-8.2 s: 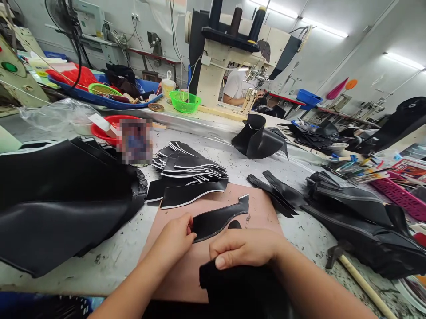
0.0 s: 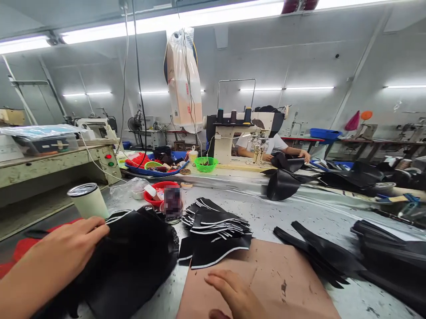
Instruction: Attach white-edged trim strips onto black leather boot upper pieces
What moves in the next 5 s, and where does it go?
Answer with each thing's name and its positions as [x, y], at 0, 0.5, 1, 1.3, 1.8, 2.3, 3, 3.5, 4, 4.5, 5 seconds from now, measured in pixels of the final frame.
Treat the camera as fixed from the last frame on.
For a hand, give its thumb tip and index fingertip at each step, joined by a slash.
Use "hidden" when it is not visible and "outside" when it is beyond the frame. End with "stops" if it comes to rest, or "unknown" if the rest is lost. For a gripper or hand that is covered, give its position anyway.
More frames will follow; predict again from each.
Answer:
large black leather boot panel: [180, 278] [254, 311] outside outside outside outside outside outside outside outside outside
curved black leather overlay: [328, 252] [328, 252] [328, 252] [328, 252] [328, 252] [328, 252] [328, 252] [328, 252] [345, 223] [292, 310] [292, 315]
right hand: [209, 312]/[201, 278] outside/[272, 296] outside [275, 294]/[268, 281] [251, 316]/[244, 304] [245, 306]/[243, 310] outside [341, 266]/[342, 275] [310, 219]/[306, 218] [244, 292]/[253, 298] [244, 294]/[249, 301]

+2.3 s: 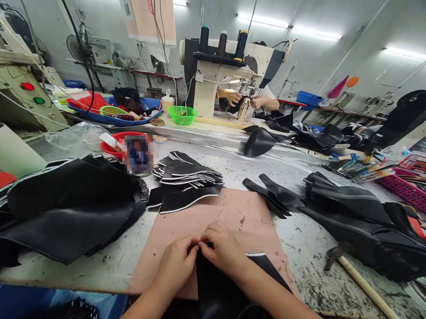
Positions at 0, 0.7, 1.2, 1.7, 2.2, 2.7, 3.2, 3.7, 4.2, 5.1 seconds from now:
large black leather boot panel: [230, 288] [237, 275] [236, 269] [236, 264] [234, 273] [233, 273] [236, 277] [242, 285] [246, 284] [253, 281]
curved black leather overlay: [282, 194] [282, 194] [282, 194] [297, 173] [238, 235] [237, 237] [236, 238] [236, 239] [235, 227] [234, 227]
right hand: [202, 242]/[200, 246] [267, 245]/[270, 255] [287, 207]/[285, 213] [272, 171]/[269, 171] [203, 232]/[210, 236] [203, 233]/[208, 237] [210, 235]/[210, 226] [228, 224]/[242, 225] [244, 232]/[240, 206] [247, 229]/[240, 211]

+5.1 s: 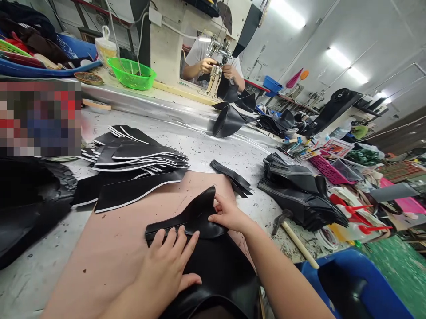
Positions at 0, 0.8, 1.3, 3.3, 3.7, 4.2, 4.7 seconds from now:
large black leather boot panel: [213, 275] [218, 271] [187, 271] [174, 274] [177, 283] [177, 284] [182, 280]
curved black leather overlay: [196, 219] [197, 216] [194, 222] [185, 227] [185, 213] [179, 212] [178, 212]
white-edged black trim strip: [134, 191] [134, 191] [134, 191] [157, 200] [159, 208] [155, 209] [155, 208]
left hand: [198, 276]/[195, 234] [210, 278]/[207, 233] [146, 230]/[149, 231] [128, 220]/[129, 212] [139, 225]/[135, 227] [108, 278]/[128, 276] [129, 289]/[148, 256]
right hand: [209, 220]/[203, 200] [225, 228]/[231, 224] [226, 256]/[208, 245] [210, 265]/[206, 257] [149, 249]/[150, 252] [145, 246]/[150, 249] [146, 247]/[153, 250]

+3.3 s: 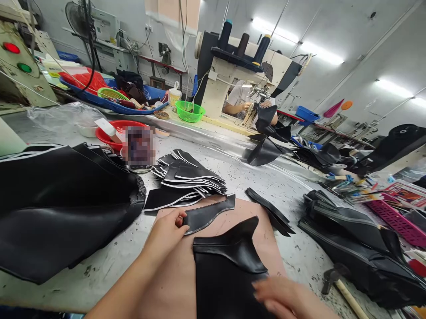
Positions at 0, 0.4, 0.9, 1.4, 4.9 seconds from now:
large black leather boot panel: [223, 291] [229, 300] [230, 302] [233, 300] [237, 242]
curved black leather overlay: [236, 245] [240, 231] [234, 230] [232, 229] [231, 223]
left hand: [185, 226]/[186, 219] [193, 233]/[189, 234] [174, 273]/[186, 276] [185, 291]/[200, 264] unknown
right hand: [261, 293]/[254, 284] [203, 258]/[203, 261] [198, 254]/[202, 259] [199, 255]/[203, 260] [233, 212]/[235, 213]

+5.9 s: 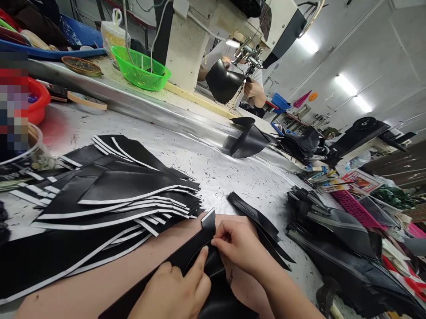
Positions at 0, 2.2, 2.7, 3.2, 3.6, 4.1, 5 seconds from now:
large black leather boot panel: [230, 308] [289, 192] stops
right hand: [214, 238]/[218, 242] [137, 316]/[122, 286] unknown

